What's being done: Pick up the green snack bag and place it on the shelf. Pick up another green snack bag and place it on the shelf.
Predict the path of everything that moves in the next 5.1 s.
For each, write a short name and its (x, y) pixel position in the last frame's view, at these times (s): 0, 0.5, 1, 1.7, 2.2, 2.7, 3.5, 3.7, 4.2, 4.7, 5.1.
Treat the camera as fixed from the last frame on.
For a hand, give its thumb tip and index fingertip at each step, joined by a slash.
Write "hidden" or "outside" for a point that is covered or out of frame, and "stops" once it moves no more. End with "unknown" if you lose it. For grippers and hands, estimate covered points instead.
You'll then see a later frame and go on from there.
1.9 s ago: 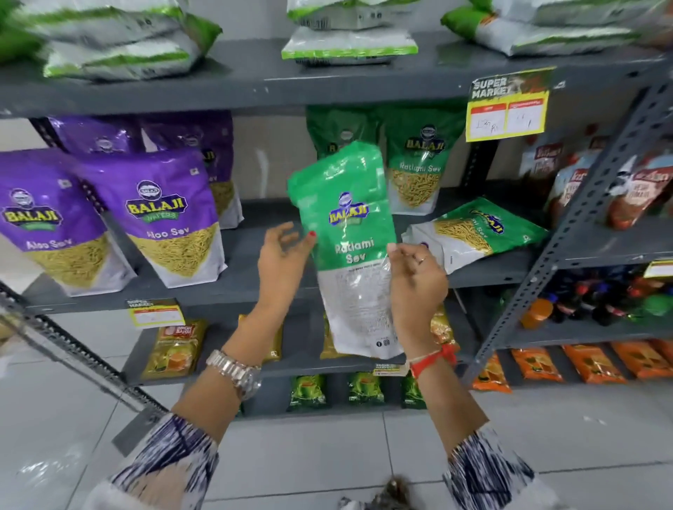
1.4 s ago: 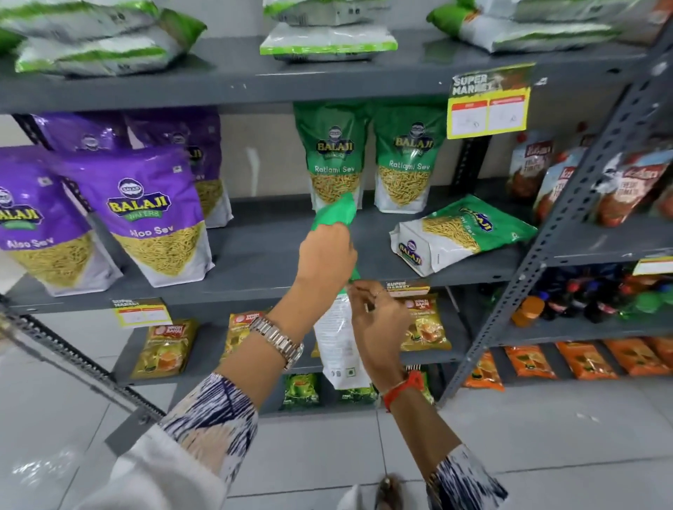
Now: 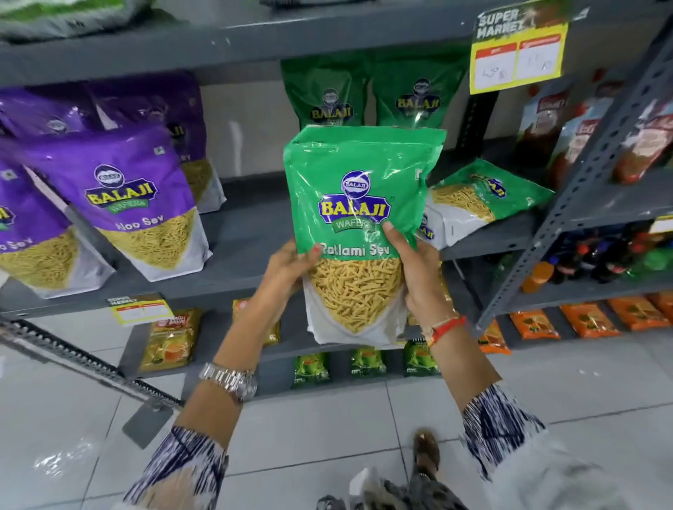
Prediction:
green Ratlami Sev snack bag: (357, 231) (339, 161) (335, 167) stops
green Ratlami Sev snack bag: (478, 200) (478, 200) (478, 200) (459, 205) (482, 187) (466, 223) (469, 226) (470, 206) (454, 158) (450, 161) (461, 152)
left hand: (321, 253)/(320, 244) (335, 208)/(314, 178) (338, 190)/(282, 165) (443, 181)/(432, 186) (440, 182)/(434, 185) (398, 245)/(409, 241) (397, 249)/(408, 241) (410, 222)/(422, 219) (401, 171)/(400, 170) (399, 198)/(400, 191) (403, 206)/(398, 193)
right hand: (382, 228)/(378, 229) (361, 153)/(360, 158) (395, 165)/(397, 157) (482, 224)/(476, 226) (523, 212)/(514, 215) (530, 246)/(530, 239) (522, 243)/(517, 239) (523, 215)/(517, 213) (487, 167)/(485, 164) (484, 179)/(475, 178) (491, 193)/(496, 180)

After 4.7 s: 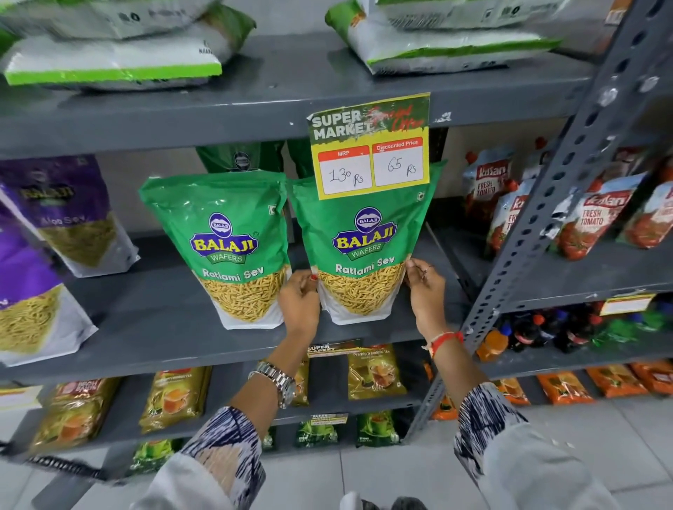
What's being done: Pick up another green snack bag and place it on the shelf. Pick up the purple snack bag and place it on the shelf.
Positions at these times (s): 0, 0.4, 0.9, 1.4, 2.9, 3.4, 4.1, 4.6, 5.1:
purple Aloo Sev snack bag: (32, 294) (32, 294) (32, 294) (32, 294) (32, 294) (32, 294) outside stops
green Ratlami Sev snack bag: (227, 250) (227, 250) (227, 250) (239, 255) (258, 259) stops
left hand: (310, 282)/(314, 272) (309, 295)/(308, 277) (202, 294)/(195, 284) (205, 286)/(215, 277) (107, 354)/(112, 343) outside outside outside outside
right hand: (409, 264)/(402, 261) (408, 286)/(416, 271) (283, 304)/(297, 285) (286, 288)/(283, 278) (219, 361)/(214, 350) (52, 305)/(94, 287) (34, 295)/(46, 287) outside outside

